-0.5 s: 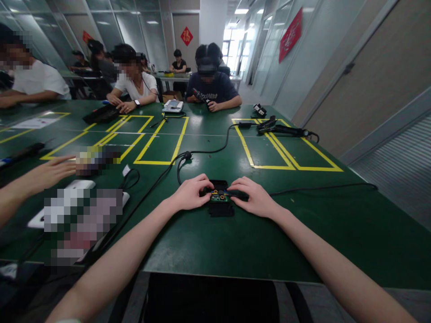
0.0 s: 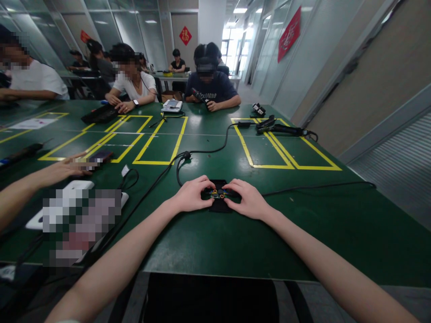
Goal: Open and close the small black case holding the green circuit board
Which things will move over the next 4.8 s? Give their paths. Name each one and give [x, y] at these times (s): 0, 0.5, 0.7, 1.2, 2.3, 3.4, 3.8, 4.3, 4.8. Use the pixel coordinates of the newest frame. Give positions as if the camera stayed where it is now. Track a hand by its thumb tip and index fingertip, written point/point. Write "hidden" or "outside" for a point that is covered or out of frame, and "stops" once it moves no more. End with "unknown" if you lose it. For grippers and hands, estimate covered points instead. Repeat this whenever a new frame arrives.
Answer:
green circuit board with black cable: [218, 194] [219, 193] [219, 190] [223, 203] [218, 199] stops
left hand: [212, 200]/[214, 192] [205, 195]/[206, 192] [206, 192]/[205, 191] [213, 206]/[209, 203] [206, 200]/[207, 199] [210, 195]/[209, 191] [208, 195]/[213, 192] [208, 195]/[210, 191] [209, 196]/[205, 189]
right hand: [225, 199]/[221, 192] [234, 196]/[232, 195] [232, 190]/[231, 191] [234, 199]/[234, 203] [231, 199]/[230, 199] [228, 192]/[231, 190] [228, 192]/[225, 185] stops

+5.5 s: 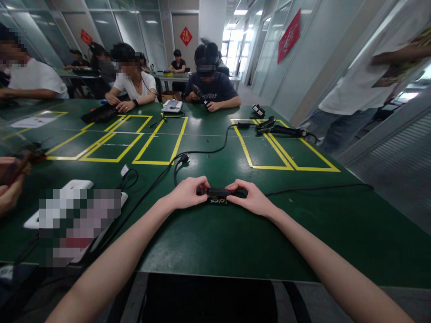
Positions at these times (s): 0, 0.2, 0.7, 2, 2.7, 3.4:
left hand: [207, 197]/[208, 192] [207, 198]/[208, 193] [209, 205]/[207, 197] [222, 203]/[222, 191] [222, 200]/[214, 194] [221, 196]/[217, 193]
right hand: [227, 198]/[229, 195] [227, 199]/[229, 196] [228, 207]/[231, 198] [224, 203]/[221, 195] [226, 201]/[219, 190] [226, 201]/[217, 190]

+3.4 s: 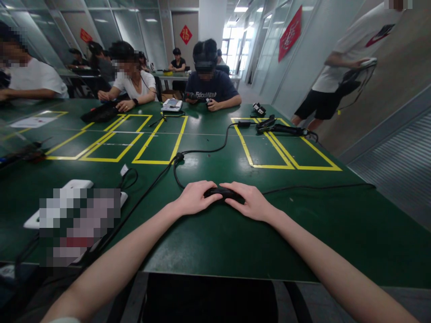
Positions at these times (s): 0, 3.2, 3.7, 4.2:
green circuit board with black cable: hidden [308, 169] [324, 166] [304, 169]
black case base: [223, 197] [228, 213] stops

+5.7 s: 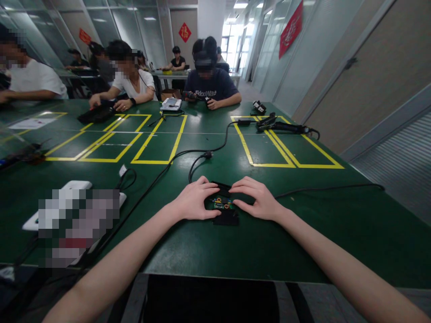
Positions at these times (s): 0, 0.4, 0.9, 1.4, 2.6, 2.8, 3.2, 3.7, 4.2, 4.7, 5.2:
green circuit board with black cable: [222, 204] [222, 202] [222, 198] [222, 193] [220, 201] stops
black case base: [226, 219] [226, 219] [226, 219] [226, 219] [220, 203] stops
left hand: [219, 213]/[221, 192] [218, 208]/[218, 196] [213, 198]/[216, 190] [209, 194]/[207, 194] [208, 203]/[207, 202] [206, 203]/[206, 202] [212, 201]/[206, 202] [212, 200]/[206, 202] [209, 200]/[206, 201] [207, 197]/[214, 190] [208, 197]/[208, 193]
right hand: [234, 200]/[228, 194] [229, 207]/[223, 197] [236, 199]/[231, 191] [239, 192]/[236, 194] [235, 201]/[231, 202] [234, 198]/[233, 204] [230, 195]/[234, 203] [230, 195]/[239, 206] [229, 195]/[236, 205] [231, 187]/[229, 183] [232, 190]/[229, 182]

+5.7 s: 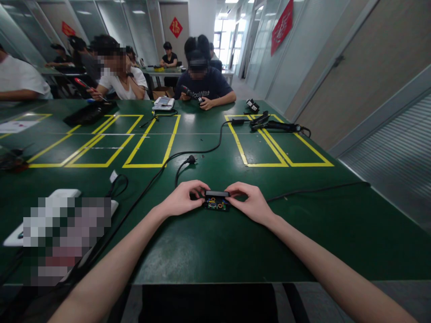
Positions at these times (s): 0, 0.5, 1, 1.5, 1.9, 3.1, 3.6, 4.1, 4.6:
black case lid: [217, 194] [216, 200] [216, 202] [218, 198] [217, 200] [251, 168] [282, 168] [305, 168] [301, 169]
black case base: [216, 209] [216, 208] [216, 209] [218, 203] [217, 206] [249, 175] [281, 173] [303, 173] [300, 170]
left hand: [203, 201]/[209, 193] [203, 202]/[209, 199] [205, 211]/[210, 199] [213, 206]/[215, 196] [216, 208]/[216, 198] [212, 196]/[223, 182] [214, 202]/[221, 195] [213, 203]/[220, 196] [213, 202]/[218, 196]
right hand: [227, 198]/[224, 196] [227, 210]/[227, 203] [225, 211]/[223, 203] [223, 204]/[219, 198] [223, 206]/[220, 199] [257, 173]/[256, 167] unknown

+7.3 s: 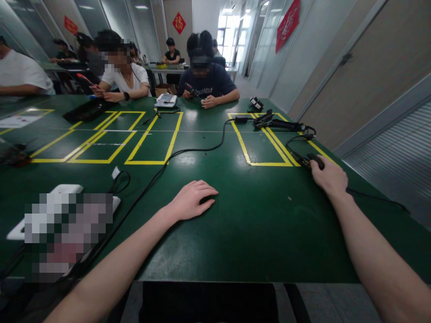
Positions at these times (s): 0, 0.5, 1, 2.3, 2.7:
green circuit board with black cable: hidden [310, 165] hidden hidden [217, 207]
left hand: [214, 201]/[219, 196] [214, 201]/[219, 197] [214, 201]/[218, 197] [214, 201]/[219, 197] [222, 214]/[218, 198]

